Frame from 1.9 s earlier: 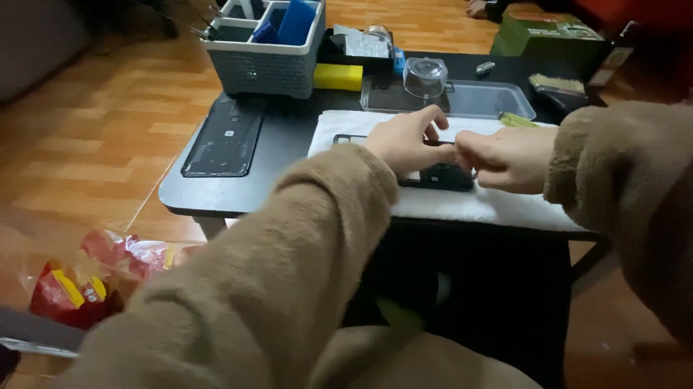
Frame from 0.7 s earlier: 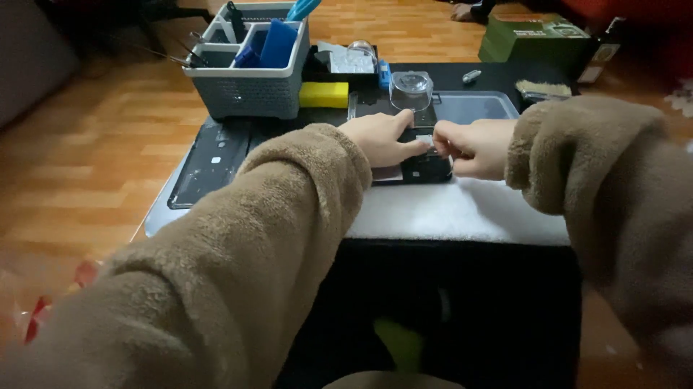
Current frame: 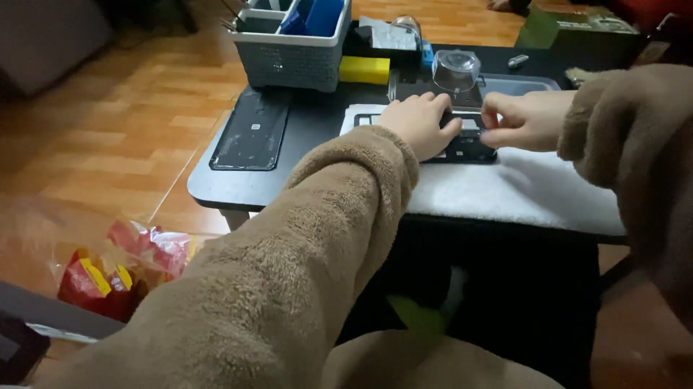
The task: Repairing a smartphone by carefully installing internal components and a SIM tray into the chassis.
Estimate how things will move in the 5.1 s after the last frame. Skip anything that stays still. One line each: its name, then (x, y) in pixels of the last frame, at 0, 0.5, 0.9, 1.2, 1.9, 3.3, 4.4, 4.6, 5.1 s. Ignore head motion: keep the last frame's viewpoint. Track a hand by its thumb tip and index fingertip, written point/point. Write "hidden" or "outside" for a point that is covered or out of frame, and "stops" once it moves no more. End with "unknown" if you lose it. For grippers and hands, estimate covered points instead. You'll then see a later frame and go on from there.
right hand: (481, 139)/(494, 134) (475, 147)/(513, 146) (496, 147)/(499, 144) (478, 141)/(497, 152) (477, 153)/(508, 152) (482, 150)/(495, 150) (471, 137)/(499, 156) (482, 135)/(493, 147) (496, 147)/(489, 151)

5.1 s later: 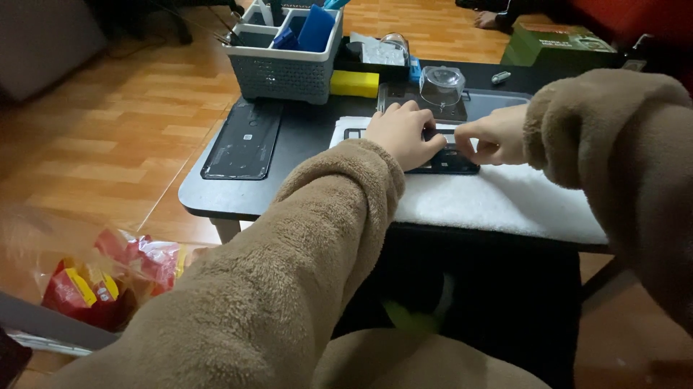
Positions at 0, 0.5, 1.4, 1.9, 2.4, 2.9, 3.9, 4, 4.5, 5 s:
small metal precision screwdriver: hidden hidden (462, 120) (458, 100) (473, 89) (466, 106) (466, 102) (467, 102) (468, 99) (463, 98)
left hand: (442, 136)/(433, 131) (445, 136)/(436, 127) (437, 118)/(442, 130) (446, 126)/(449, 130) (428, 120)/(433, 118) (424, 124)/(430, 123) (422, 124)/(430, 125) (422, 125)/(430, 125) (424, 124)/(431, 124) (435, 127)/(439, 116)
right hand: (479, 156)/(473, 160) (470, 157)/(471, 160) (460, 126)/(458, 126) (449, 101)/(448, 108) (461, 105)/(460, 97) (463, 120)/(452, 114) (460, 118)/(462, 121) (459, 120)/(466, 121) (461, 123)/(467, 120) (450, 114)/(453, 116)

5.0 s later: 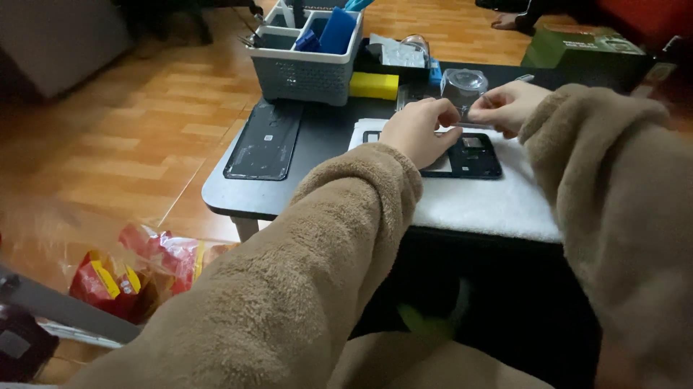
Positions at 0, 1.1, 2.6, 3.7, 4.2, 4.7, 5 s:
small metal precision screwdriver: (484, 102) (500, 114) (486, 115) (487, 114) (431, 118) (377, 121) (379, 104)
left hand: (456, 131)/(460, 121) (453, 130)/(462, 127) (456, 127)/(465, 126) (463, 130)/(464, 125) (363, 138)/(379, 117) (347, 131)/(369, 112) (345, 131)/(366, 115)
right hand: (470, 118)/(472, 120) (514, 86)/(488, 101) (482, 97)/(475, 116) (478, 97)/(473, 113) (359, 139)/(364, 150) (359, 124)/(364, 141) (368, 94)/(371, 109)

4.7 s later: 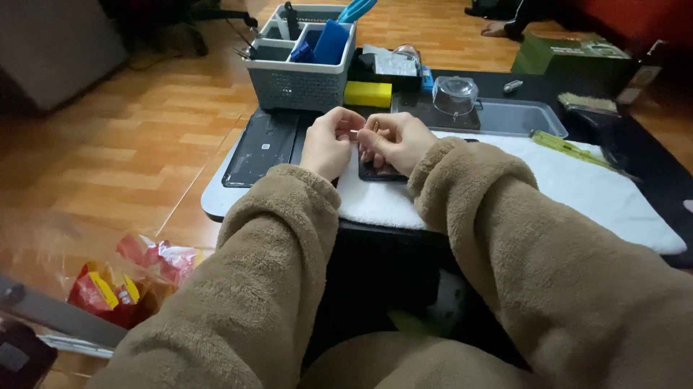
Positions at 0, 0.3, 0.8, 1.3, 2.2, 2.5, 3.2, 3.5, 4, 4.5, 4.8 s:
small metal precision screwdriver: (375, 129) (376, 112) (370, 113) (366, 112) (360, 114) (359, 115) (364, 124) stops
left hand: (345, 138)/(367, 120) (344, 139)/(363, 123) (349, 140)/(360, 118) (357, 140)/(360, 121) (361, 140)/(353, 116) (362, 141)/(355, 116) (363, 139)/(355, 119) (359, 140)/(356, 121) (348, 138)/(356, 117) (353, 139)/(356, 119) (353, 138)/(356, 119)
right hand: (357, 132)/(362, 148) (365, 103)/(369, 117) (350, 113)/(357, 129) (350, 117)/(355, 128) (342, 99)/(369, 117) (352, 126)/(355, 124) (354, 125)/(359, 124) (361, 121)/(374, 127) (362, 121)/(368, 124) stops

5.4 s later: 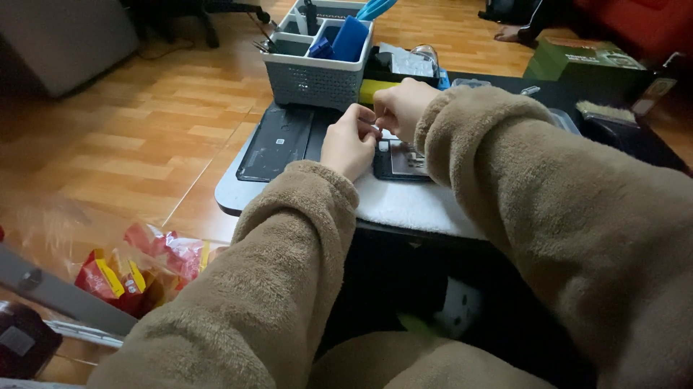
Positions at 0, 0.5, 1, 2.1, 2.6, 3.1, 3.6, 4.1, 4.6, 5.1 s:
small metal precision screwdriver: hidden hidden hidden hidden hidden (381, 132) (381, 132) (380, 132) (380, 132) (396, 118)
right hand: (380, 121)/(380, 121) (374, 123)/(388, 123) (383, 131)/(379, 123) (372, 118)/(386, 125) (369, 125)/(382, 127) (377, 116)/(385, 127) (383, 132)/(385, 120) (380, 130)/(378, 123) (381, 133)/(377, 127) (386, 137)/(382, 134)

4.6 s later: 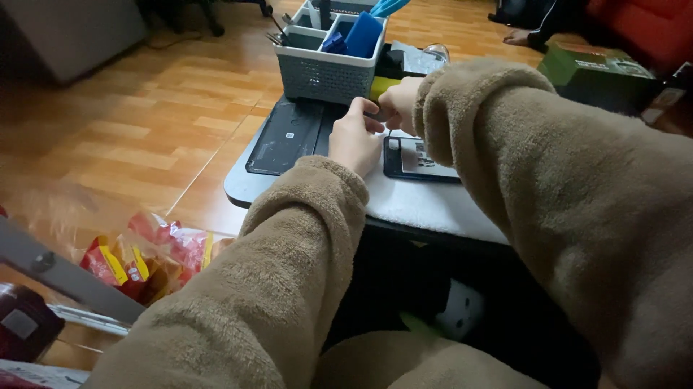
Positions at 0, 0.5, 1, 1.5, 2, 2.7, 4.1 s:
small metal precision screwdriver: (390, 130) (406, 115) (425, 99) (447, 80) (523, 100) (518, 122) hidden
left hand: (376, 138)/(377, 111) (372, 134)/(381, 117) (391, 132)/(383, 120) (389, 136)/(387, 120) (388, 136)/(386, 122) (387, 138)/(387, 121) (415, 132)/(412, 119)
right hand: (390, 131)/(386, 125) (395, 135)/(391, 131) (387, 129)/(388, 127) (449, 81)/(444, 74) (526, 117)/(509, 132) (502, 134)/(495, 129) (414, 121)/(417, 120)

